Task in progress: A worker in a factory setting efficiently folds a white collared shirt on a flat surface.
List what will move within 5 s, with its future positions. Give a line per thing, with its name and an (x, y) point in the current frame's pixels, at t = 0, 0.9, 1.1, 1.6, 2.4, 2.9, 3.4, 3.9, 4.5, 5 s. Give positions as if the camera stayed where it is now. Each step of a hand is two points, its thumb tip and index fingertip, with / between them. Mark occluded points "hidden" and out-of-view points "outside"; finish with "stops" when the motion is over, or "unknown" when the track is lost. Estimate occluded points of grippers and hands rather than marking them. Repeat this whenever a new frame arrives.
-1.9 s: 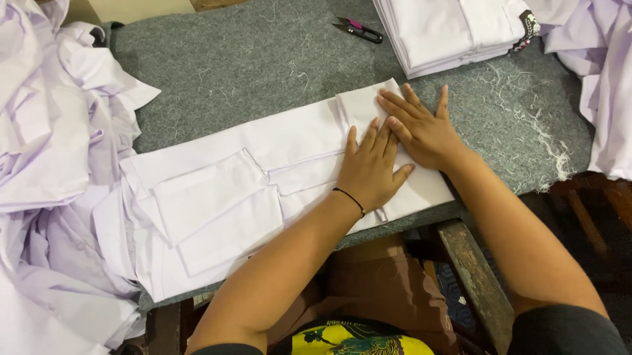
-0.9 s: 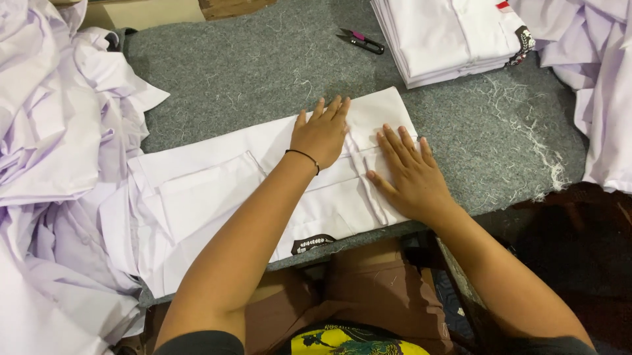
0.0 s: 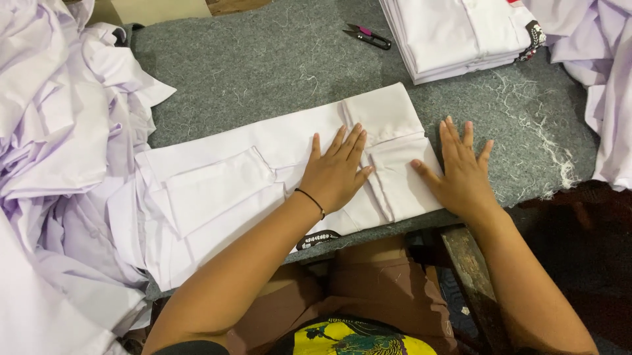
white collared shirt: (293, 185) (293, 186) (293, 185) (297, 186) (293, 183) (295, 181) (267, 194) (226, 206) (203, 208) (203, 209)
left hand: (371, 166)/(363, 136) (390, 202)/(384, 166) (384, 201)/(381, 171) (373, 166)/(377, 148) (344, 154)/(353, 160) (390, 180)/(395, 164) (324, 156)/(340, 116) (258, 173)/(256, 150) (170, 187)/(173, 178) (144, 207)/(139, 191)
right hand: (409, 161)/(442, 126) (373, 131)/(372, 102) (372, 157)/(364, 129) (417, 137)/(415, 121) (414, 136)/(428, 143) (404, 127)/(421, 138) (360, 133)/(372, 132) (242, 132)/(250, 151) (241, 246)/(246, 195) (264, 237)/(229, 226)

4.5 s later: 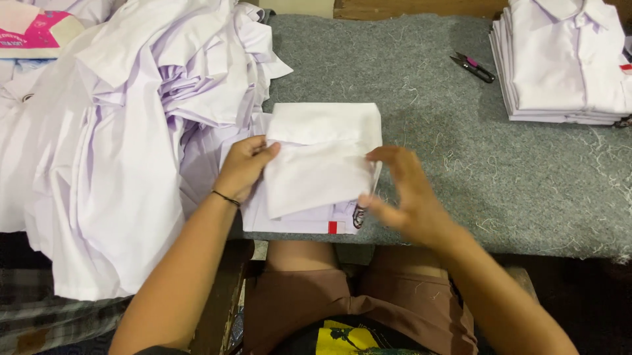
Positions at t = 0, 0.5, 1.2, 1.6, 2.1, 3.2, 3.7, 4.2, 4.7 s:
left hand: (281, 145)/(282, 140) (260, 155)/(256, 141) (249, 163)/(252, 150) (249, 168)/(250, 159) (249, 160)/(253, 158) (243, 161)/(245, 160) (241, 158)/(249, 145) (274, 164)/(277, 143) (288, 161)/(278, 146)
right hand: (359, 201)/(368, 163) (362, 207)/(340, 186) (364, 241)/(346, 214) (274, 147)/(267, 138) (263, 152)/(262, 150) (250, 156)/(254, 155) (266, 180)/(255, 158) (312, 168)/(317, 139) (353, 141)/(362, 119)

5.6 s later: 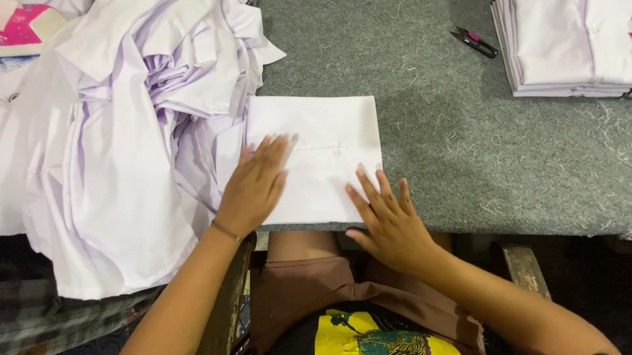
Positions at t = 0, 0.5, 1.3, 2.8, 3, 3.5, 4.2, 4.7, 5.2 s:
white collared shirt: (312, 160) (310, 161) (289, 149) (378, 164) (377, 165) (379, 162) stops
left hand: (286, 173)/(288, 141) (250, 214)/(244, 222) (273, 165)/(243, 131) (312, 111)/(312, 103) (310, 113)/(310, 112) (373, 149)/(373, 125) (414, 207)/(416, 174) (412, 207)/(417, 176) (422, 229)/(424, 188)
right hand: (347, 234)/(347, 186) (278, 231)/(259, 194) (357, 178)/(335, 151) (368, 165)/(370, 138) (366, 177)/(367, 149) (405, 186)/(409, 149) (415, 120)/(412, 102) (420, 92)/(420, 92) (418, 92)/(420, 88)

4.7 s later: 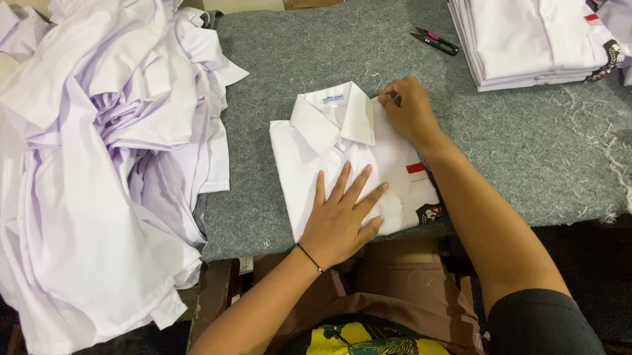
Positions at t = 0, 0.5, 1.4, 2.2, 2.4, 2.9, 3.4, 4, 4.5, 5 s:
left hand: (381, 219)/(385, 185) (394, 239)/(394, 196) (342, 143)/(333, 137) (338, 131)/(334, 135) (339, 130)/(334, 133) (320, 122)/(318, 117) (347, 165)/(335, 126) (314, 116)/(301, 98) (347, 160)/(351, 123) (346, 164)/(344, 131)
right hand: (383, 97)/(383, 97) (381, 97)/(382, 93) (349, 208)/(349, 173) (347, 213)/(346, 174) (350, 212)/(345, 175) (349, 215)/(344, 177) (348, 217)/(344, 176) (350, 217)/(346, 177) (375, 186)/(369, 163) (330, 154)/(345, 126)

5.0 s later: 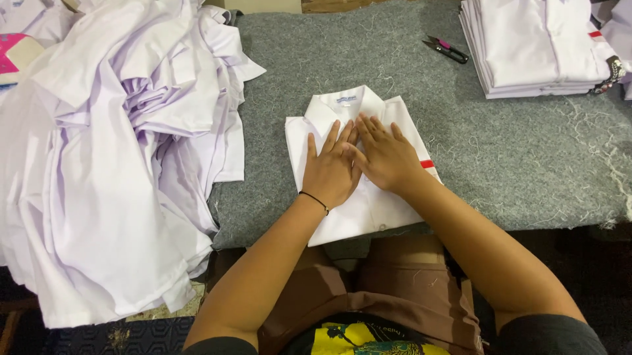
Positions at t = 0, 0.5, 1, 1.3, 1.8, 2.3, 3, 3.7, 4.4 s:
left hand: (360, 159)/(358, 128) (360, 158)/(357, 131) (360, 158)/(356, 130) (361, 159)/(356, 130) (360, 158)/(356, 130) (360, 159)/(355, 129) (360, 159)/(355, 130) (322, 97)/(318, 96) (312, 83)/(321, 91)
right hand: (345, 149)/(359, 123) (346, 118)/(362, 99) (367, 87)/(354, 95) (357, 86)/(367, 104) (367, 87)/(368, 96) (379, 91)/(370, 77) (349, 118)/(360, 93) (335, 178)/(336, 144) (339, 178)/(338, 142)

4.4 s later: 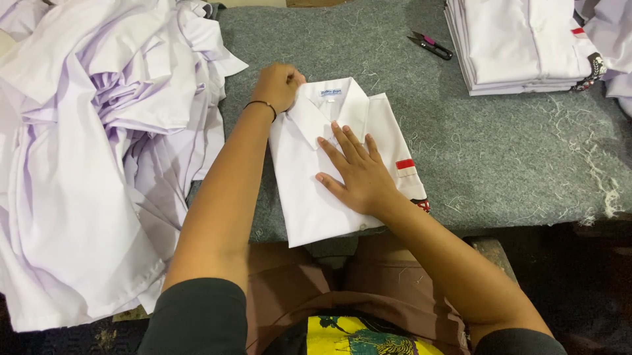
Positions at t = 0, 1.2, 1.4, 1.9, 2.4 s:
left hand: (295, 79)/(304, 87) (273, 113)/(275, 111) (273, 113)/(274, 109) (272, 121)/(270, 117) (259, 108)/(259, 107)

